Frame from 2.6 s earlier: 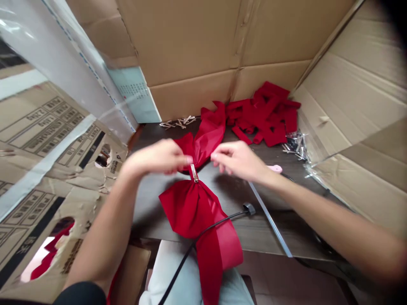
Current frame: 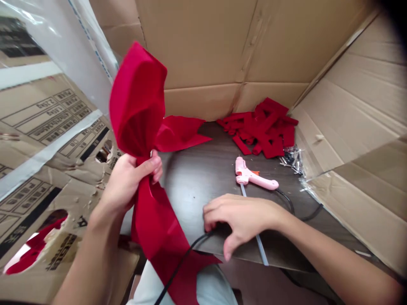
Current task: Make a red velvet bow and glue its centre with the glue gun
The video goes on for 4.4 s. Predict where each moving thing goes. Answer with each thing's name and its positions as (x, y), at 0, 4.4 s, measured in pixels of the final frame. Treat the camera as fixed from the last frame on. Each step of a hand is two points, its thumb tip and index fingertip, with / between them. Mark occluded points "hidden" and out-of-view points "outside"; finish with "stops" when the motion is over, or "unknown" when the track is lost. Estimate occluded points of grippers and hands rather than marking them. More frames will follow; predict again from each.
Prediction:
left hand: (163, 159)/(158, 165) (99, 274)/(99, 272)
right hand: (221, 258)/(212, 235) (205, 237)/(214, 233)

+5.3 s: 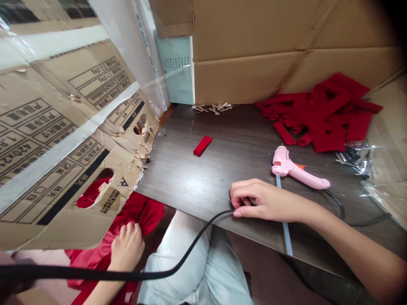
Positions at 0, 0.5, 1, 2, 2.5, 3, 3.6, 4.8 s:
red velvet bow with metal clip: hidden hidden (141, 189) (175, 169) (190, 164) (207, 137) (247, 169) (247, 169)
short red velvet strip: (203, 146) (203, 146) (203, 146) (234, 124) (245, 120) (259, 116) hidden hidden
right hand: (231, 215)/(241, 214) (235, 221)/(231, 221) (267, 272)/(249, 274) (228, 128)/(227, 126) (239, 131)/(223, 129) (247, 105)/(243, 101) (268, 151)/(268, 154) (268, 158)/(268, 164)

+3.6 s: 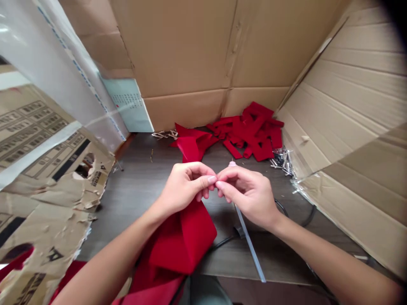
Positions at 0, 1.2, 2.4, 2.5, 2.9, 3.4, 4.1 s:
left hand: (223, 176)/(215, 180) (217, 187)/(219, 191) (216, 190)/(219, 194) (216, 191)/(219, 195) (215, 190)/(219, 194) (217, 186)/(218, 190) (217, 184)/(221, 187)
right hand: (215, 184)/(217, 185) (218, 188)/(220, 194) (220, 192)/(221, 195) (220, 193)/(222, 197) (222, 190)/(223, 198) (217, 188)/(221, 191) (219, 185)/(221, 184)

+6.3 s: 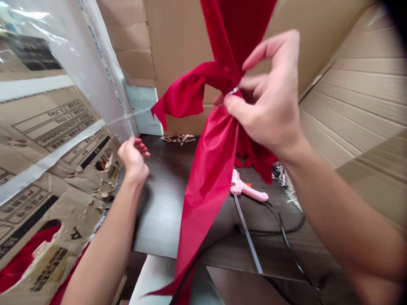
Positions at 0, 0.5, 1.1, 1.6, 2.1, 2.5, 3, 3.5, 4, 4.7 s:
red velvet bow with metal clip: (234, 93) (204, 133) (187, 155) (183, 157) (182, 159) (182, 160) (190, 161) (199, 168) (202, 168) (205, 170)
short red velvet strip: hidden (214, 150) hidden hidden hidden (213, 148) (217, 166) (220, 173) (224, 174) (235, 183)
left hand: (133, 138)/(139, 141) (117, 133)/(125, 128) (165, 138)/(178, 153) (185, 153)/(186, 156) (188, 157)/(181, 161) (186, 158)/(177, 158) (196, 156)/(194, 150) (208, 170)/(207, 157) (211, 175)/(210, 160) (212, 181)/(214, 163)

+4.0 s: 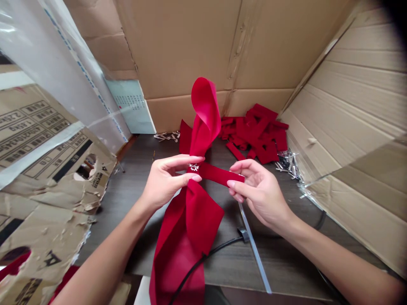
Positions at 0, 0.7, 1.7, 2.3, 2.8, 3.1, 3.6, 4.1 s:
red velvet bow with metal clip: (194, 170) (197, 173) (200, 174) (208, 179) (211, 184) (217, 191) (218, 183) (222, 192)
short red velvet strip: (221, 175) (235, 185) (229, 183) (233, 180) (231, 183) (231, 183) (232, 183) (233, 196)
left hand: (203, 179)/(201, 160) (205, 187)/(204, 164) (208, 191)/(207, 166) (215, 196)/(218, 171) (221, 201)/(224, 160) (226, 211)/(219, 151) (222, 193)/(217, 158) (232, 211)/(225, 175)
right hand: (226, 182)/(233, 171) (244, 181)/(245, 184) (232, 189)/(240, 190) (233, 185)/(240, 187) (223, 187)/(227, 184) (221, 191)/(223, 195) (222, 186)/(219, 183) (223, 178)/(223, 194)

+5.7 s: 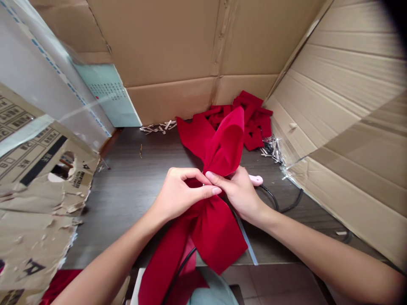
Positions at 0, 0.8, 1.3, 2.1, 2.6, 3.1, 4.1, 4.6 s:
red velvet bow with metal clip: (209, 184) (211, 183) (212, 190) (204, 181) (204, 181) (201, 178) stops
short red velvet strip: hidden (223, 185) (225, 193) (209, 174) (211, 174) (215, 168) (204, 171) (204, 172)
left hand: (221, 191)/(212, 188) (220, 195)/(223, 178) (217, 200)/(228, 180) (216, 195)/(216, 161) (217, 196)/(216, 162) (212, 195)/(211, 157) (216, 193)/(212, 157) (214, 193)/(210, 162)
right hand: (204, 173)/(210, 175) (215, 163)/(217, 168) (215, 164)/(216, 168) (210, 174)/(215, 176) (208, 177)/(211, 176) (221, 173)/(220, 168) (213, 178)/(208, 175) (212, 179)/(206, 177)

